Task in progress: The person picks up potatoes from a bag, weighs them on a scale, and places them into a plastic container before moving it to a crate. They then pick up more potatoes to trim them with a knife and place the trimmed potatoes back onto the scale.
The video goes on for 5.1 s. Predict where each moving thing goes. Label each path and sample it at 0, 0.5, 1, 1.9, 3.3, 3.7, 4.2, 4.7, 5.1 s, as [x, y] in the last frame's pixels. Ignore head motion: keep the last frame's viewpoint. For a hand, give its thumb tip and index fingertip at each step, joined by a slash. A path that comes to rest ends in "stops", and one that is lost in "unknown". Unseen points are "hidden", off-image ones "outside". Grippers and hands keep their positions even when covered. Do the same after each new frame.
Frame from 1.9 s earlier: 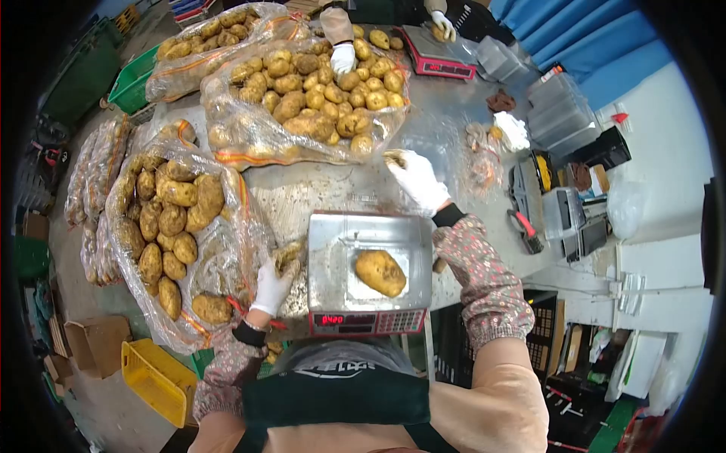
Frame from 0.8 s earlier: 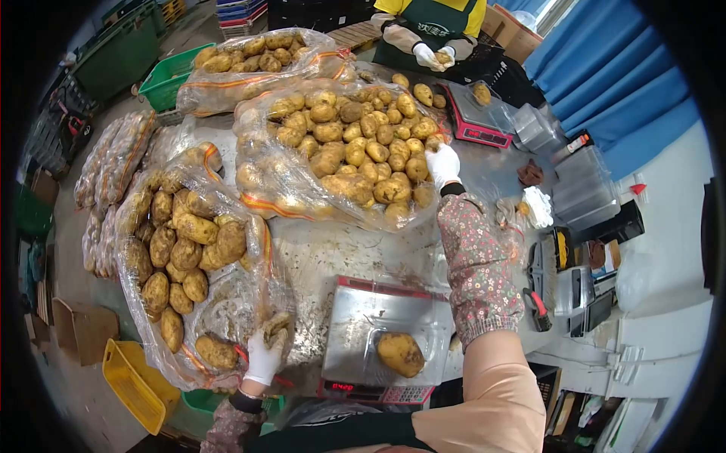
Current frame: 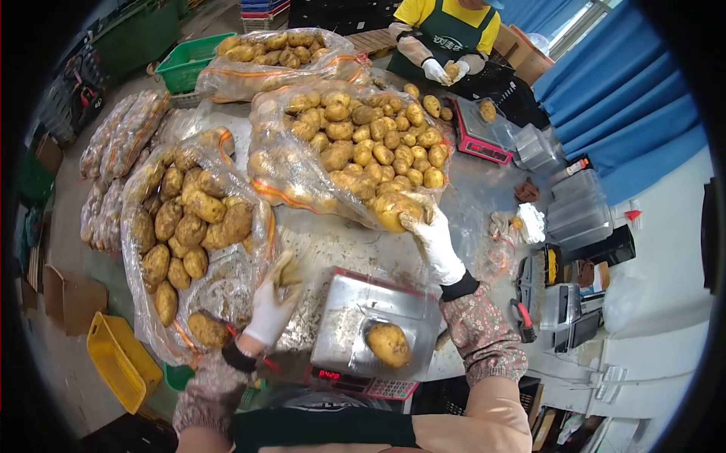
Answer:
large yellow potato with dirt patches: [388, 344] [388, 344] [388, 344] [388, 344] [380, 349] [376, 342] [375, 340] [379, 334] [416, 350]
medium golden-brown potato: [398, 211] [297, 286] [263, 316] [268, 323] [417, 345] [413, 345] [408, 339] [412, 342] [429, 385]
clear plastic clamshell container: [386, 335] [386, 335] [386, 335] [386, 335] [386, 335] [386, 335] [387, 341] [393, 338] [423, 366]
left hand: [295, 290]/[286, 252] [273, 285]/[294, 266] [252, 330]/[252, 292] [236, 312]/[248, 308] [364, 352]/[394, 340] [360, 284]/[365, 291] [343, 363]/[346, 347] [352, 349]/[355, 339] [393, 334]/[406, 316]
right hand: [401, 216]/[407, 194] [331, 291]/[326, 282] [283, 341]/[281, 314] [250, 353]/[269, 308] [410, 353]/[440, 341] [442, 365]/[454, 357] [422, 376]/[420, 367] [415, 378]/[414, 370] [476, 385]/[466, 372]

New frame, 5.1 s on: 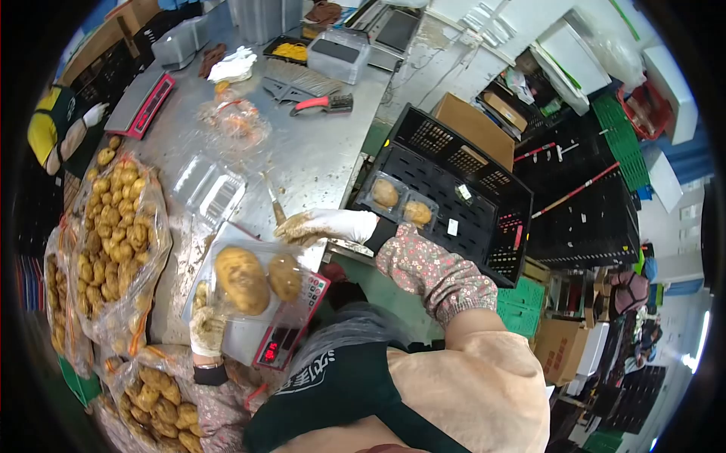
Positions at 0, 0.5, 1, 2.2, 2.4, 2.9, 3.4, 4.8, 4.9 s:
large yellow potato with dirt patches: [242, 280] [441, 179] [449, 225] hidden hidden hidden hidden hidden hidden
medium golden-brown potato: [285, 277] [446, 210] [446, 243] hidden hidden hidden hidden hidden hidden
clear plastic clamshell container: [258, 280] [440, 195] [446, 234] hidden hidden hidden hidden hidden hidden
clear plastic clamshell container: [213, 193] [213, 193] [214, 191] [233, 285] [219, 307] [222, 324] stops
large brown oval potato: [155, 379] [155, 379] [155, 379] [155, 379] [155, 379] [149, 376] [181, 432] [195, 429] [196, 431]
left hand: [205, 310]/[203, 283] [234, 210]/[219, 201] [225, 213]/[222, 212] [265, 319]/[255, 305] [230, 347]/[213, 338] [158, 370]/[147, 385] [188, 427]/[172, 419] [205, 437]/[189, 425] [211, 431]/[188, 435]
right hand: [292, 233]/[280, 235] [456, 187]/[447, 180] [459, 225]/[446, 232] [429, 185]/[433, 180] [404, 165]/[408, 158] [247, 236]/[241, 224] [204, 303]/[199, 297] [277, 208]/[284, 212] [278, 195]/[283, 202]

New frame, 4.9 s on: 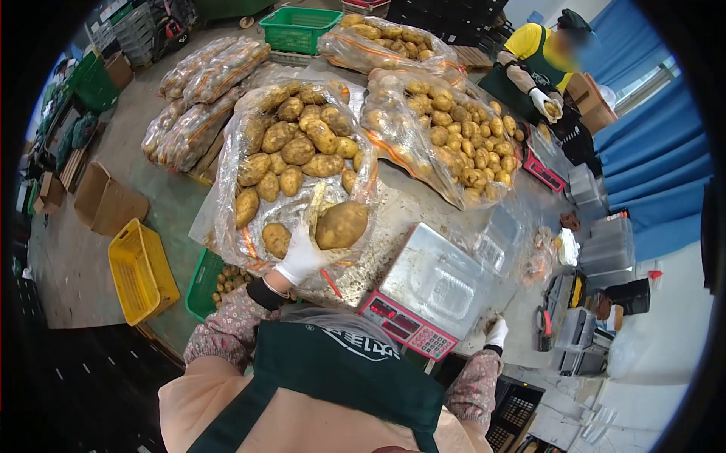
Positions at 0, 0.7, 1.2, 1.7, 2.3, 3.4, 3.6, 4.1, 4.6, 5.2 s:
large brown oval potato: [341, 224] [325, 219] [305, 236] [306, 247] [297, 238] [307, 252] [306, 253] [308, 254] [307, 238] [321, 258]
wooden-handled knife: [499, 314] [432, 271] [351, 229] [322, 228] [367, 203] [344, 209] [317, 236] [369, 221] [434, 250] [340, 244]
left hand: [349, 249]/[330, 205] [328, 243]/[306, 200] [280, 220]/[309, 213] [289, 220]/[320, 220] [267, 221]/[300, 212] [271, 225]/[316, 229] [279, 225]/[317, 228] [292, 240]/[319, 232] [309, 262]/[319, 230] [305, 243]/[336, 232]
right hand: [498, 313]/[494, 318] [436, 251]/[432, 250] [356, 245]/[354, 228] [340, 254]/[332, 218] [361, 225]/[370, 195] [354, 238]/[353, 208] [340, 263]/[333, 230] [367, 247]/[371, 218] [439, 243]/[432, 236] [362, 280]/[360, 246]

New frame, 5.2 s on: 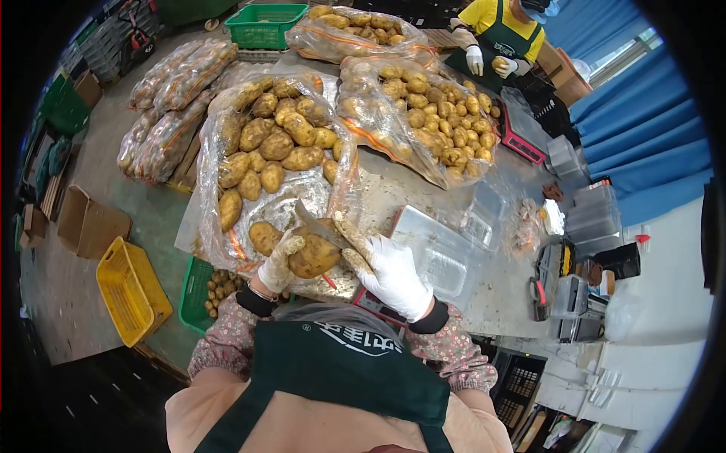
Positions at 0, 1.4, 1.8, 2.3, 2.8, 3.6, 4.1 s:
large brown oval potato: [314, 250] [339, 238] [345, 231] [360, 244] [451, 271] [442, 270] [442, 270]
wooden-handled knife: [332, 234] [376, 240] [386, 244] [395, 256] [470, 274] [471, 268] [468, 256]
elongated yellow potato: [302, 159] [302, 159] [302, 159] [302, 159] [302, 159] [305, 157] [298, 190]
left hand: [298, 237]/[326, 222] [341, 257]/[324, 200] [351, 254]/[332, 206] [327, 211]/[335, 212] [314, 232]/[309, 218] [333, 164]/[331, 173] [287, 199]/[287, 197]
right hand: [358, 268]/[353, 234] [348, 252]/[349, 227] [349, 263]/[368, 217] [360, 275]/[370, 242] [443, 279]/[466, 265] [454, 277]/[464, 267] [453, 263]/[461, 250]

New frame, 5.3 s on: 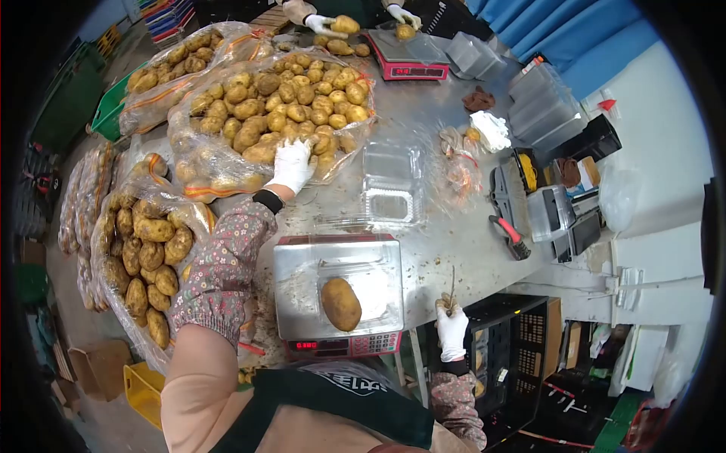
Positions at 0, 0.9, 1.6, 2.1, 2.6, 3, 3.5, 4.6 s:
wooden-handled knife: [451, 296] [440, 285] [428, 278] [420, 273] stops
round pale yellow potato: hidden [320, 159] [258, 238] [239, 270] [232, 294] [221, 288] [226, 301] [378, 285]
left hand: [313, 157]/[309, 142] [337, 173]/[311, 156] [221, 237]/[249, 228] [185, 278]/[205, 262] [174, 303]/[196, 289] [172, 303]/[191, 292] [203, 346]/[181, 303] [285, 267]/[290, 255]
right hand: [439, 303]/[445, 297] [430, 296]/[437, 288] [372, 261]/[376, 243] [240, 310]/[237, 284] [198, 345]/[192, 299] [205, 349]/[205, 297] [211, 348]/[209, 299] [368, 309]/[395, 298]

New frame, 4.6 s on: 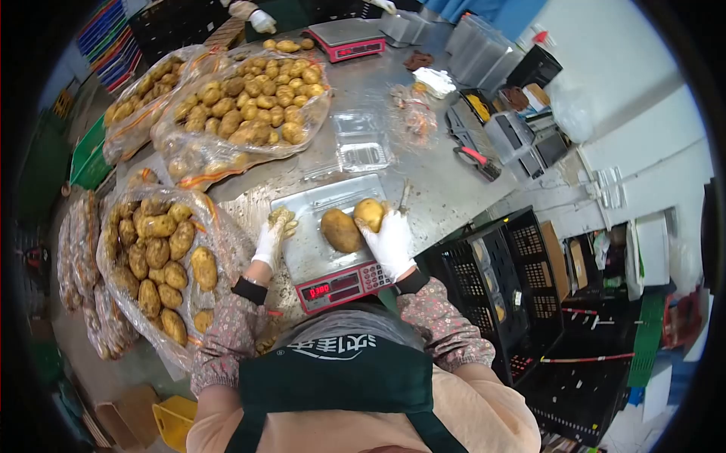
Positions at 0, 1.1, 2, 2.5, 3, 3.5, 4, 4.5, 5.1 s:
clear plastic clamshell container: [349, 220] [357, 224] [548, 270] [521, 322] [510, 310] [510, 310] hidden hidden hidden
large brown oval potato: [340, 230] [342, 221] [562, 260] [531, 313] [515, 306] [515, 306] hidden hidden hidden
round pale yellow potato: [369, 214] [350, 223] [513, 298] [495, 345] [477, 327] hidden hidden hidden hidden
clear plastic clamshell container: [361, 147] [361, 147] [361, 147] [366, 152] [368, 137] [378, 110] [332, 224] [282, 252] [282, 252]
left hand: [283, 213]/[285, 206] [322, 245]/[319, 234] [402, 176]/[403, 164] [361, 173]/[361, 171] [364, 151]/[363, 149] [375, 124]/[370, 124] [349, 265]/[344, 249] [216, 275]/[195, 265] [197, 290]/[192, 276]
right hand: [363, 222]/[385, 208] [393, 240]/[392, 240] [536, 292]/[532, 286] [514, 344]/[508, 342] [516, 330]/[518, 331] [524, 303]/[526, 301] [504, 227]/[506, 221] [409, 202]/[404, 194] [228, 258]/[224, 248]

